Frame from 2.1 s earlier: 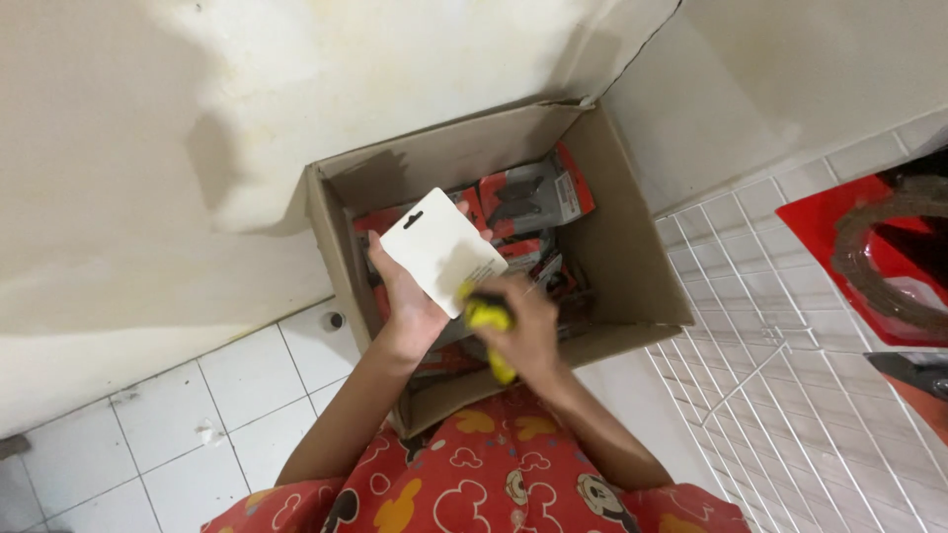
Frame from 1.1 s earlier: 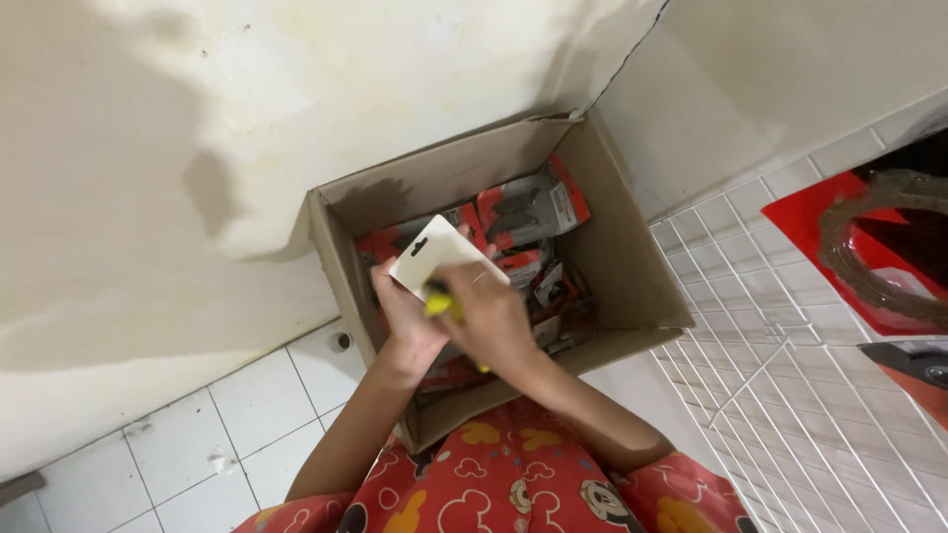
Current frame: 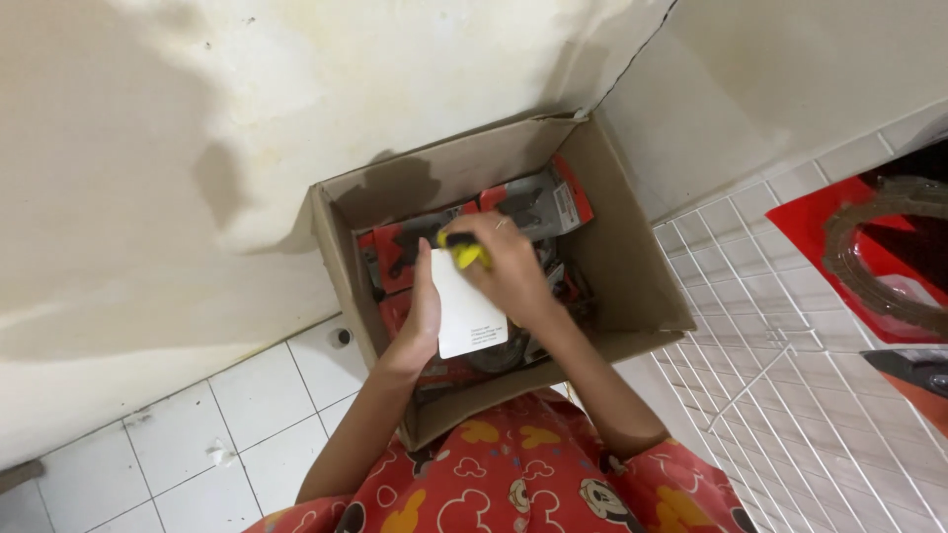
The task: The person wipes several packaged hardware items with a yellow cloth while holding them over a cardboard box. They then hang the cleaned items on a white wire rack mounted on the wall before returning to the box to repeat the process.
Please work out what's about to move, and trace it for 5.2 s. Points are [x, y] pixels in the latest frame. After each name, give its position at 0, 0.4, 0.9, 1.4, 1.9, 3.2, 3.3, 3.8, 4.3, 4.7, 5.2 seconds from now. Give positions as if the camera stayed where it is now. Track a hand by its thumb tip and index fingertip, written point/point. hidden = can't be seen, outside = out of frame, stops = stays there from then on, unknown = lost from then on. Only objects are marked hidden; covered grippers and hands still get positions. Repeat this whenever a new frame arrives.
black and red blister pack with white back: [467, 301] [459, 288] [452, 277] [456, 291] [444, 296] [464, 269] [443, 276] [447, 276] [458, 278] [457, 274] [448, 279]
yellow cloth with black edge: [468, 255] [478, 341] [457, 332] [535, 284] [460, 270] [443, 300] [465, 286] [466, 295] [447, 319] [449, 321] [477, 293]
left hand: [415, 239]/[450, 245] [447, 276]/[432, 241] [401, 220]/[454, 232] [410, 228]/[464, 233] [415, 243]/[457, 247] [404, 239]/[431, 243] [387, 239]/[426, 235] [396, 246]/[435, 247] [406, 250]/[436, 249] [408, 231]/[451, 230] [392, 241]/[435, 235]
right hand: [459, 260]/[444, 236] [475, 344]/[445, 337] [448, 335]/[437, 312] [528, 246]/[546, 217] [472, 287]/[473, 279] [437, 303]/[417, 260] [460, 284]/[440, 236] [457, 293]/[440, 250] [435, 304]/[412, 279] [422, 292]/[416, 271] [461, 265]/[453, 242]

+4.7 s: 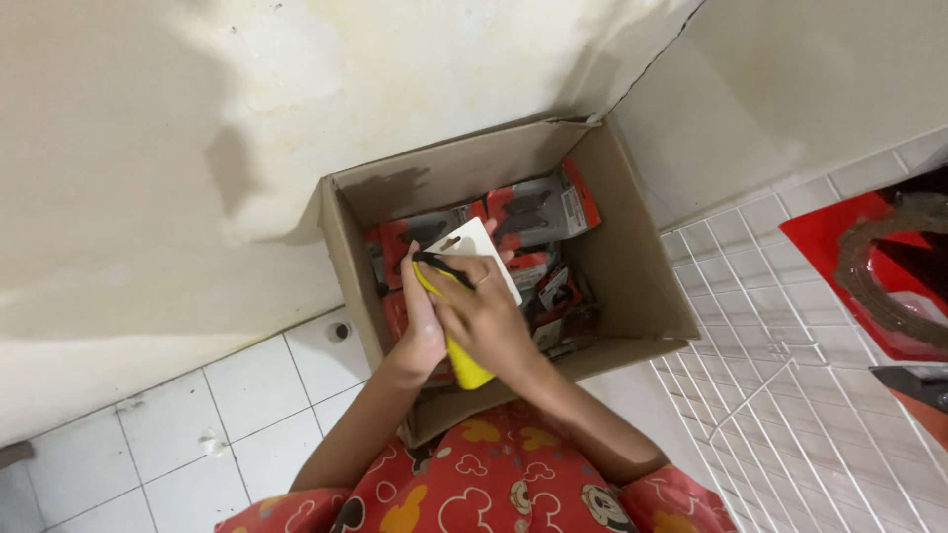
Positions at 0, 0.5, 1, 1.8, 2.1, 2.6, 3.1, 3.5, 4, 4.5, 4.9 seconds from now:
black and red blister pack with white back: [470, 275] [460, 280] [450, 267] [437, 265] [448, 271] [448, 280] [439, 273] [433, 269] [452, 276] [454, 281] [457, 285]
yellow cloth with black edge: [459, 321] [487, 295] [468, 334] [493, 341] [511, 366] [498, 317] [488, 324] [465, 335] [478, 346] [475, 318] [470, 320]
left hand: [423, 230]/[465, 232] [408, 239]/[450, 235] [396, 226]/[443, 218] [371, 241]/[434, 208] [377, 234]/[434, 209] [397, 251]/[436, 211] [373, 273]/[408, 203] [367, 268]/[405, 204] [393, 261]/[442, 211] [421, 279]/[462, 219] [425, 269]/[466, 218]
right hand: [434, 291]/[429, 270] [473, 266]/[467, 244] [459, 316]/[448, 308] [485, 319]/[478, 305] [510, 302]/[494, 300] [482, 325]/[477, 319] [479, 325]/[477, 313] [461, 340]/[447, 336] [467, 318]/[456, 310] [454, 307]/[464, 299] [450, 304]/[461, 301]

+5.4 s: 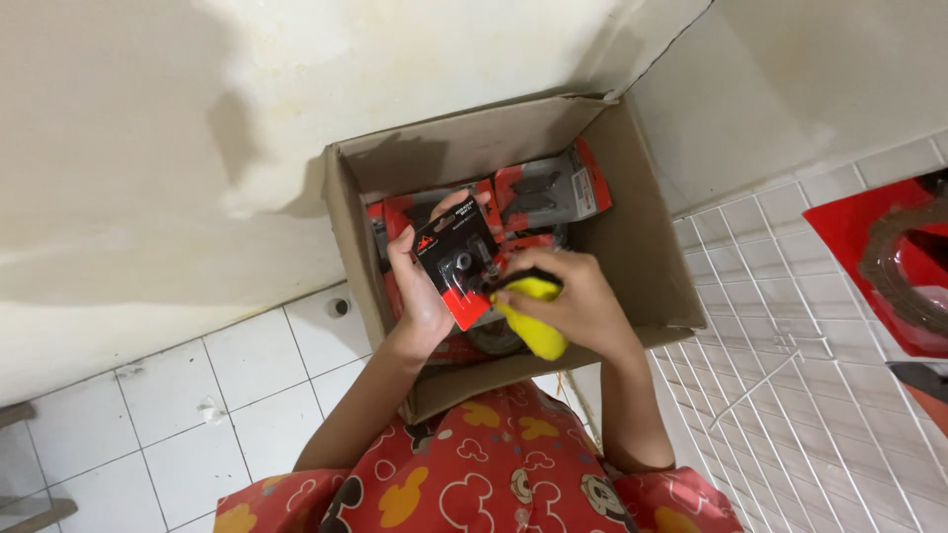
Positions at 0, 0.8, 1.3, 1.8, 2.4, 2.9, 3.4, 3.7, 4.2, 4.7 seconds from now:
black and red blister pack with white back: [464, 264] [465, 258] [464, 268] [445, 261] [457, 268] [460, 269] [461, 270] [453, 263] [444, 259] [442, 259]
yellow cloth with black edge: [530, 312] [450, 288] [498, 277] [507, 336] [473, 294] [503, 316] [488, 313] [474, 338] [472, 345] [511, 336]
left hand: [407, 229]/[462, 189] [408, 208]/[463, 198] [413, 203]/[465, 189] [382, 223]/[439, 182] [392, 223]/[458, 191] [411, 224]/[470, 196] [405, 229]/[465, 199] [389, 236]/[446, 195] [372, 240]/[424, 193] [369, 236]/[421, 191]
right hand: [504, 299]/[509, 273] [449, 282]/[436, 257] [480, 250]/[465, 225] [484, 311]/[486, 286] [478, 300]/[453, 273] [503, 310]/[488, 286] [486, 327]/[472, 310] [476, 339]/[465, 323] [476, 347]/[477, 337] [524, 318]/[536, 306]

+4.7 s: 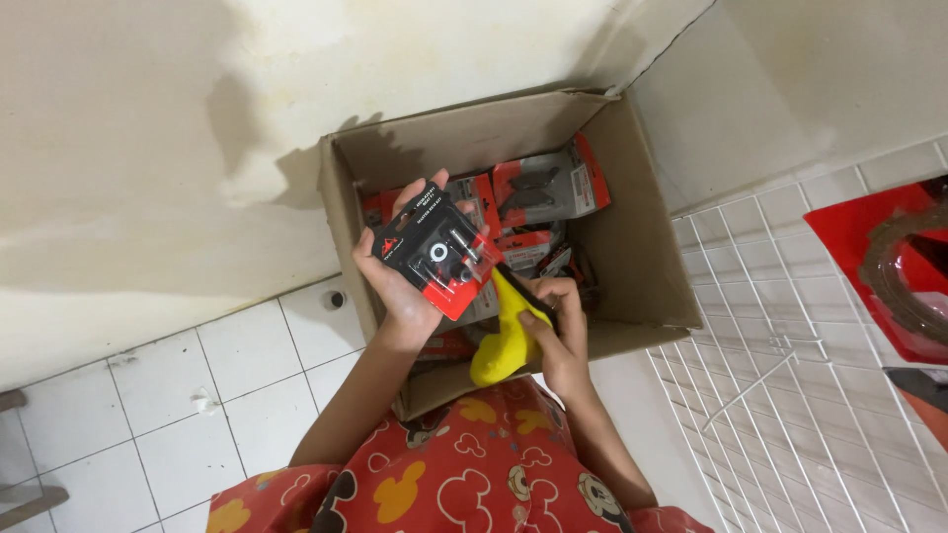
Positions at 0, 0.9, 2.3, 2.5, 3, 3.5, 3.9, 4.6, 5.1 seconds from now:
black and red blister pack with white back: [438, 252] [437, 251] [448, 262] [447, 260] [451, 259] [458, 254] [467, 258] [466, 271] [463, 273]
yellow cloth with black edge: [508, 330] [499, 326] [476, 302] [469, 301] [469, 296] [493, 283] [495, 276] [486, 290] [510, 280]
left hand: [366, 228]/[418, 182] [368, 228]/[413, 185] [396, 231]/[451, 194] [396, 232]/[448, 193] [397, 229]/[451, 191] [402, 224]/[464, 187] [410, 209]/[479, 189] [414, 216]/[482, 192] [413, 223]/[479, 192]
right hand: [521, 311]/[533, 300] [507, 312]/[514, 295] [445, 287]/[470, 252] [444, 286]/[467, 260] [451, 287]/[469, 274] [451, 288]/[439, 266] [459, 290]/[429, 270] [493, 277]/[464, 264] [518, 262]/[494, 250]

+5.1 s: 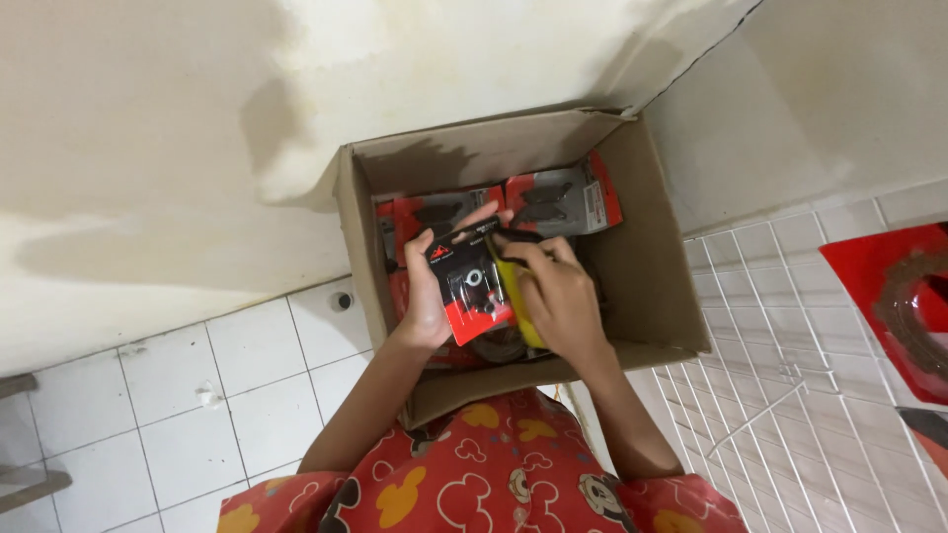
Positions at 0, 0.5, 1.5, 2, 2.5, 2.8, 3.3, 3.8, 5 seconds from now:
black and red blister pack with white back: [472, 280] [446, 258] [536, 309] outside outside outside outside outside outside
yellow cloth with black edge: [518, 289] [482, 321] [475, 284] stops
left hand: [425, 228]/[492, 199] [384, 232]/[438, 189] unknown
right hand: [528, 271]/[504, 258] [483, 343]/[465, 329] [558, 345]/[546, 319] unknown

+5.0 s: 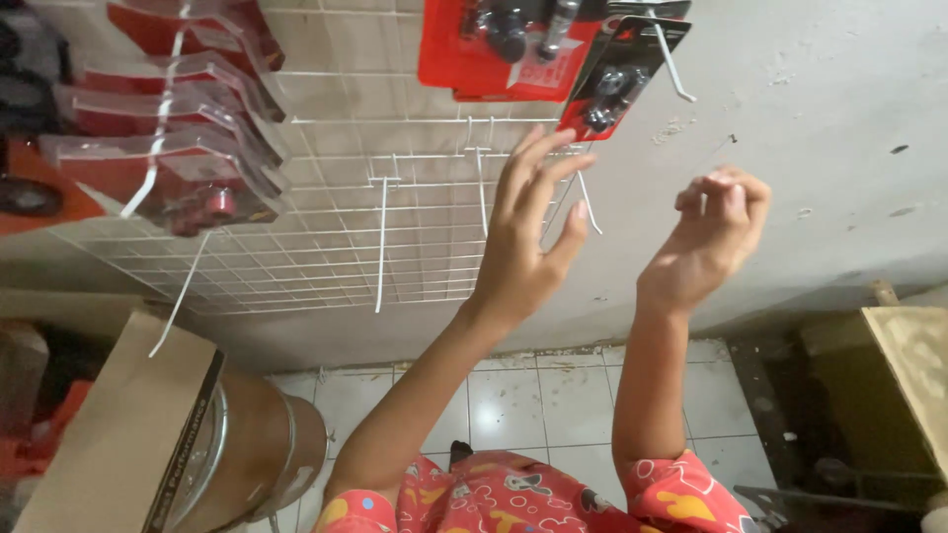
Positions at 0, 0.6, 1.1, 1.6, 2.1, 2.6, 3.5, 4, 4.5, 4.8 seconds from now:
yellow cloth with black edge: [121, 391] [121, 391] [121, 391] [213, 448] [109, 451] [91, 411] [50, 361] [142, 296] [133, 274] [130, 288]
left hand: [579, 210]/[590, 162] [313, 445]/[327, 444] outside outside outside outside outside outside [89, 373]/[91, 375] [133, 388]/[134, 389]
right hand: [731, 193]/[721, 189] [443, 454]/[429, 454] outside [137, 438]/[124, 428] [6, 448]/outside outside outside outside/[8, 287] [12, 288]/[8, 254] [15, 286]/[26, 282]

